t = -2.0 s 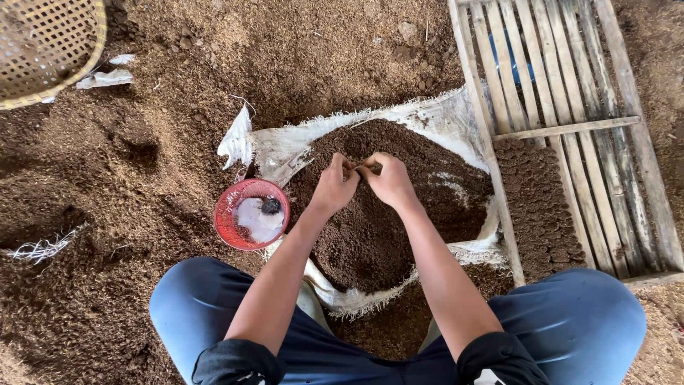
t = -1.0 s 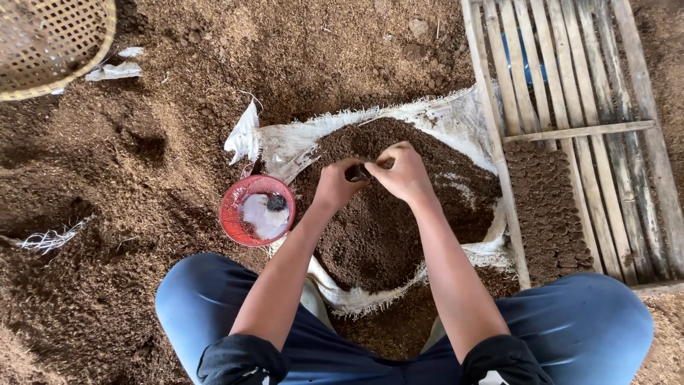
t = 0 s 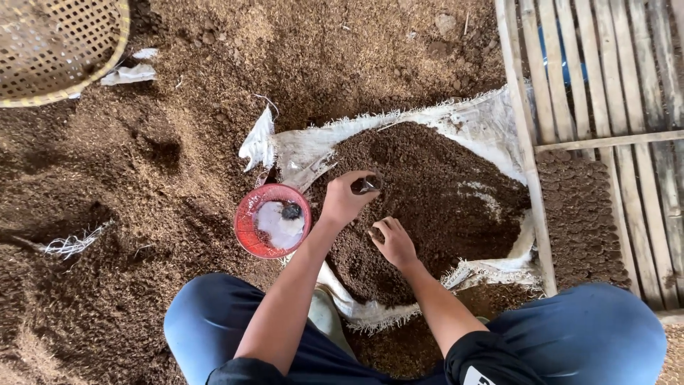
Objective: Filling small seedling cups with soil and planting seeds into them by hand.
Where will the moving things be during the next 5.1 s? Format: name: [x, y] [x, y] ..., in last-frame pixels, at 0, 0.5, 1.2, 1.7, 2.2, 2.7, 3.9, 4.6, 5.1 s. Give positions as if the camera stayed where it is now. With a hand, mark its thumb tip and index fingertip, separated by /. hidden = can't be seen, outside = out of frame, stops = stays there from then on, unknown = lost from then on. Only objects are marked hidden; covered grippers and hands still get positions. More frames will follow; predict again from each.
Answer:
small clear plastic seedling cup: [367, 185] [375, 198] [383, 200] [382, 200] [381, 199] [377, 197] [383, 197] stops
left hand: [377, 194]/[373, 175] [389, 211]/[388, 189] [393, 216]/[393, 194] [391, 216]/[391, 193] [392, 215]/[388, 191] [388, 210]/[385, 187] [397, 202]/[394, 181] [398, 201]/[394, 177] [395, 196]/[394, 176]
right hand: [372, 236]/[374, 227] [445, 135]/[435, 152] [442, 133]/[428, 154] [445, 131]/[432, 159] [440, 132]/[431, 162] [401, 192]/[404, 183] [391, 188]/[398, 186] stops

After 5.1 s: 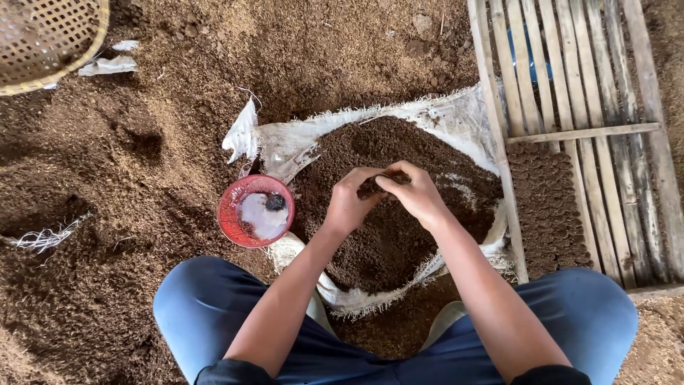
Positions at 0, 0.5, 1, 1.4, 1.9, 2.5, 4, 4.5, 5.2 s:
right hand: [377, 179]/[385, 177] [379, 179]/[386, 174] [386, 175]/[390, 172] [390, 179]/[391, 176] [390, 181]/[392, 177] [377, 177]/[385, 173] [381, 190]/[376, 192] [436, 112]/[425, 140] [383, 151]/[389, 149]

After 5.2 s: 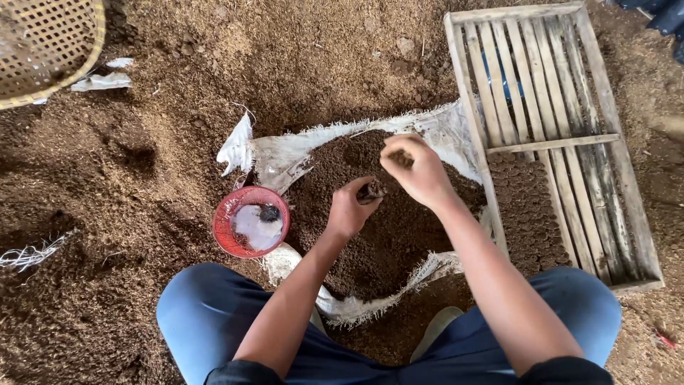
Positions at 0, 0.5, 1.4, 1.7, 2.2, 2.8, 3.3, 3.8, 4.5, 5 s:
right hand: [379, 158]/[384, 157] [383, 198]/[383, 194] [384, 197]/[384, 192] [383, 195]/[387, 194] [377, 202]/[381, 196] [392, 181]/[393, 177] [376, 188]/[378, 182] [375, 191]/[374, 187] [394, 167]/[382, 180] [400, 139]/[392, 157]

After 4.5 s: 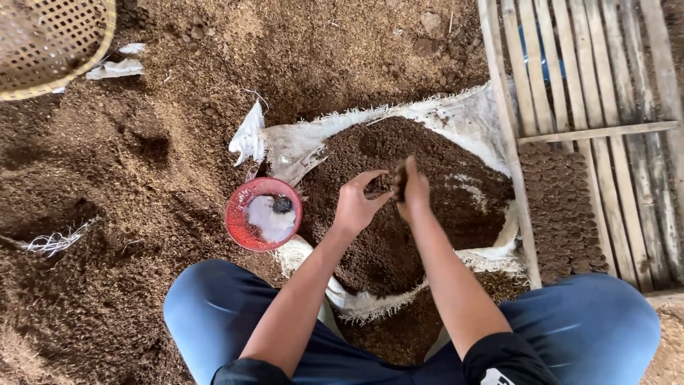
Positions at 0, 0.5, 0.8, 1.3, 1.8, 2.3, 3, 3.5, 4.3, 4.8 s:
small clear plastic seedling cup: [377, 186] [383, 190] [380, 185] [383, 187] [386, 185] [385, 187] [382, 187] [384, 185] [399, 179] [517, 129]
left hand: [388, 192]/[384, 170] [392, 201]/[386, 176] [392, 200]/[380, 175] [394, 195]/[389, 176] [395, 194]/[390, 169] [392, 191]/[389, 172] [392, 191]/[390, 174] [390, 188]/[388, 171] [406, 186]/[392, 167] [404, 186]/[393, 164]
right hand: [412, 158]/[398, 172] [418, 131]/[408, 150] [386, 152]/[385, 143] [388, 168]/[398, 164] [394, 169]/[394, 168] [392, 170]/[395, 170] [388, 178]/[394, 177] [383, 186]/[395, 174] [402, 188]/[407, 165] [504, 143]/[510, 127]

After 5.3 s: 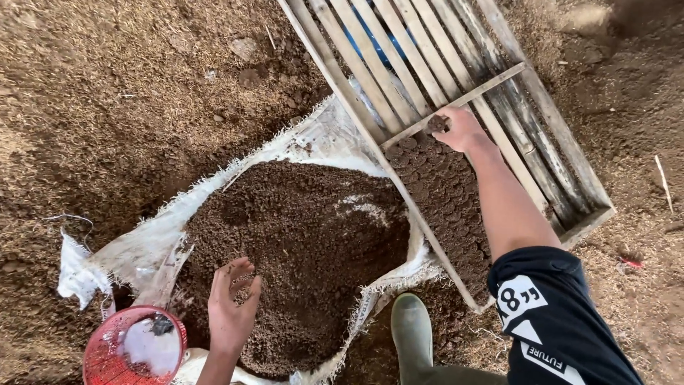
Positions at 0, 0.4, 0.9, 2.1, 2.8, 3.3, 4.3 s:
left hand: [258, 281]/[245, 259] [261, 280]/[250, 260] [262, 278]/[255, 263] [263, 281]/[261, 267] stops
right hand: [439, 138]/[438, 120] [435, 145]/[427, 126] [421, 137]/[427, 126] [417, 135]/[427, 128] [436, 135]/[433, 135] [438, 137]/[433, 136] [421, 124]/[428, 124]

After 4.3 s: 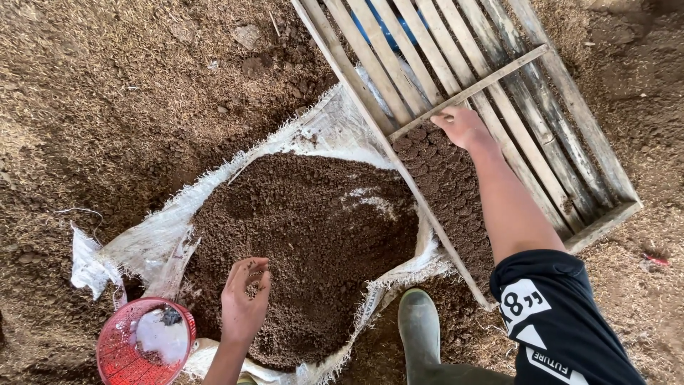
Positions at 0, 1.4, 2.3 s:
right hand: [434, 118]/[440, 118] [445, 133]/[446, 130] [439, 121]/[437, 121]

